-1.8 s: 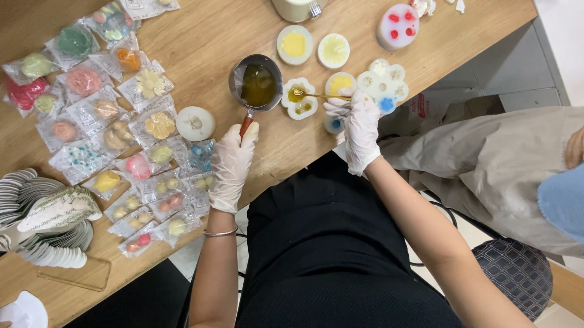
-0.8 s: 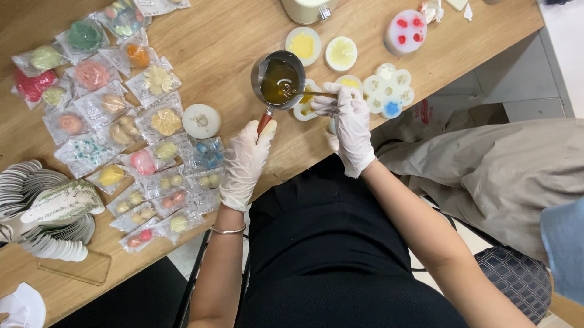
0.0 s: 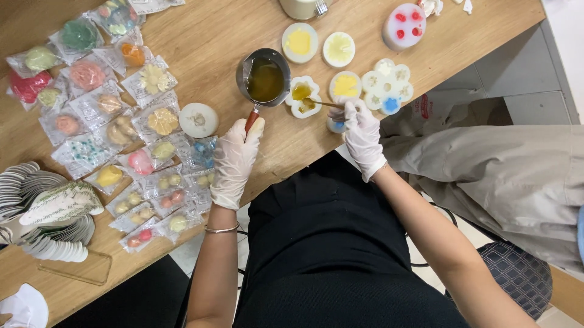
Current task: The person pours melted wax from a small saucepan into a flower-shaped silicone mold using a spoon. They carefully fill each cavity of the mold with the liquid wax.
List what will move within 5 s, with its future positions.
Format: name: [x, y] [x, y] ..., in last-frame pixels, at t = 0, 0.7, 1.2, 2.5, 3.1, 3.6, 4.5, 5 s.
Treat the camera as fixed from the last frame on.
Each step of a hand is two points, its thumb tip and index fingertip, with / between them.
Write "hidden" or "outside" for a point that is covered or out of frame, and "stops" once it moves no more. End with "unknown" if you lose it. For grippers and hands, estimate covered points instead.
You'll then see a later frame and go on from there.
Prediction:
small steel saucepan with wooden handle: [263, 79] [282, 82] [269, 82] [283, 85] [264, 82] [271, 86] [270, 82] [264, 86]
thin gold spoon: [324, 104] [315, 94] [326, 97] [319, 94] [329, 103] [328, 93] [331, 98] [322, 107]
left hand: [262, 121]/[254, 133] [277, 126]/[267, 134] [267, 126]/[259, 134] [279, 129]/[269, 134] [262, 125]/[253, 133] [268, 128]/[259, 136] [270, 125]/[261, 135] [265, 128]/[258, 139]
right hand: [349, 104]/[338, 102] [347, 90]/[329, 89] [372, 93]/[352, 92] [362, 88]/[342, 87] [361, 102]/[346, 100] [365, 96]/[346, 90] [375, 95]/[355, 93] [336, 120]/[332, 109]

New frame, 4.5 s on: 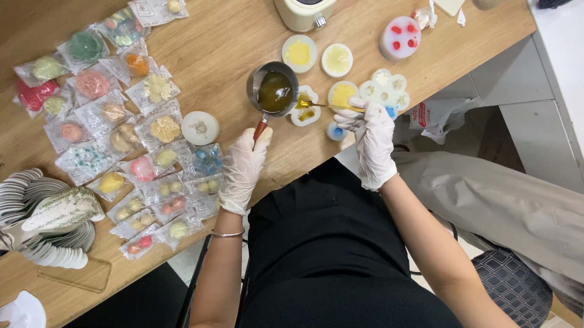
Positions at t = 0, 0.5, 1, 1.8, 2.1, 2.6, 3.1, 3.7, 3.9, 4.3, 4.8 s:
small steel saucepan with wooden handle: [272, 91] [266, 95] [262, 97] [278, 85] [282, 85] [265, 85] [258, 86] [274, 86] [279, 87] [273, 85] [267, 85]
thin gold spoon: [330, 107] [322, 115] [321, 119] [311, 99] [315, 99] [330, 103] [316, 111] [309, 95] [312, 95] [326, 97] [323, 106]
right hand: [373, 104]/[354, 102] [336, 127]/[331, 117] [329, 130]/[328, 122] [352, 93]/[328, 94] [360, 92]/[339, 93] [374, 97]/[353, 99] [334, 130]/[326, 122] [345, 92]/[326, 91] [350, 89]/[331, 90] [370, 92]/[347, 94] [344, 115]/[336, 110]

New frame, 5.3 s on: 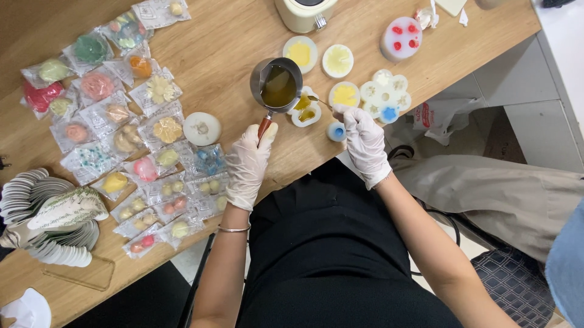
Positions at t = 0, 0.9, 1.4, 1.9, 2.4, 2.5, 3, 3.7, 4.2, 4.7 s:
small steel saucepan with wooden handle: [276, 87] [277, 86] [278, 84] [280, 82] [282, 80] [282, 80] [283, 79] stops
thin gold spoon: [324, 103] [325, 103] [326, 105] [327, 105] [327, 104] [327, 105] [328, 105] [328, 105] [328, 104] [328, 91]
right hand: [346, 115]/[337, 111] [347, 115]/[338, 110] [347, 116]/[338, 111] [348, 115]/[339, 110] [348, 116]/[340, 110] [348, 117]/[340, 110] [349, 116]/[341, 111] [350, 116]/[341, 110] [350, 115]/[343, 110] [363, 96]/[347, 93]

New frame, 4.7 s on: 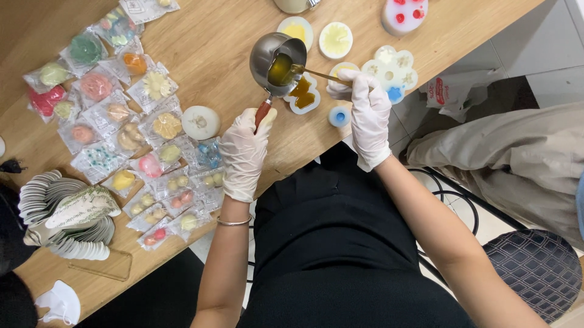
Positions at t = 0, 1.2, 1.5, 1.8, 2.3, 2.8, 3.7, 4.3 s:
thin gold spoon: [321, 76] [323, 92] [315, 84] [313, 73] [318, 84] [318, 92] [314, 82] [326, 94]
right hand: [359, 79]/[342, 76] [351, 96]/[339, 93] [344, 102]/[336, 94] [346, 79]/[330, 75] [358, 82]/[337, 82] [343, 106]/[335, 99] [353, 79]/[333, 79] [361, 94]/[343, 94]

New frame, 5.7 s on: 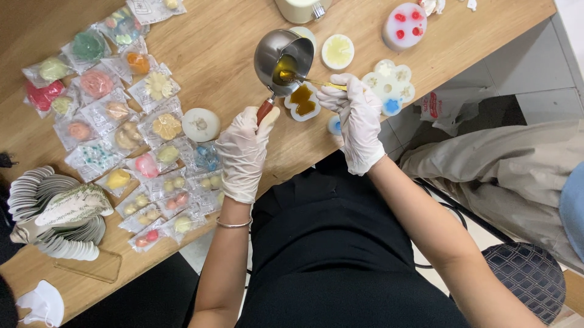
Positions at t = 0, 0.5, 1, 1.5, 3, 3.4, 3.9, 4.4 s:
thin gold spoon: [315, 81] [331, 97] [319, 104] [314, 79] [319, 89] [319, 75] [321, 79] [330, 99]
right hand: [356, 79]/[336, 79] [370, 94]/[350, 93] [341, 125]/[336, 115] [351, 79]/[334, 77] [353, 106]/[344, 97] [362, 78]/[341, 74] [367, 78]/[344, 78] [374, 98]/[353, 97]

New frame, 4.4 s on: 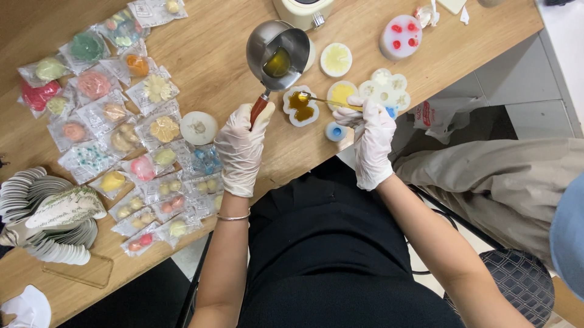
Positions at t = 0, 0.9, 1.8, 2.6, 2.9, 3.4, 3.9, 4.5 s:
small steel saucepan with wooden handle: [277, 57] [285, 58] [290, 65] [276, 63] [279, 60] [281, 56] [276, 58] [276, 56]
thin gold spoon: [329, 101] [322, 82] [323, 88] [316, 109] [317, 84] [311, 78] [319, 88] [317, 106]
right hand: [372, 101]/[352, 100] [361, 93]/[347, 85] [368, 90]/[345, 87] [336, 134]/[329, 121] [353, 103]/[341, 92] [354, 84]/[334, 80] [366, 92]/[344, 87] [339, 120]/[334, 113]

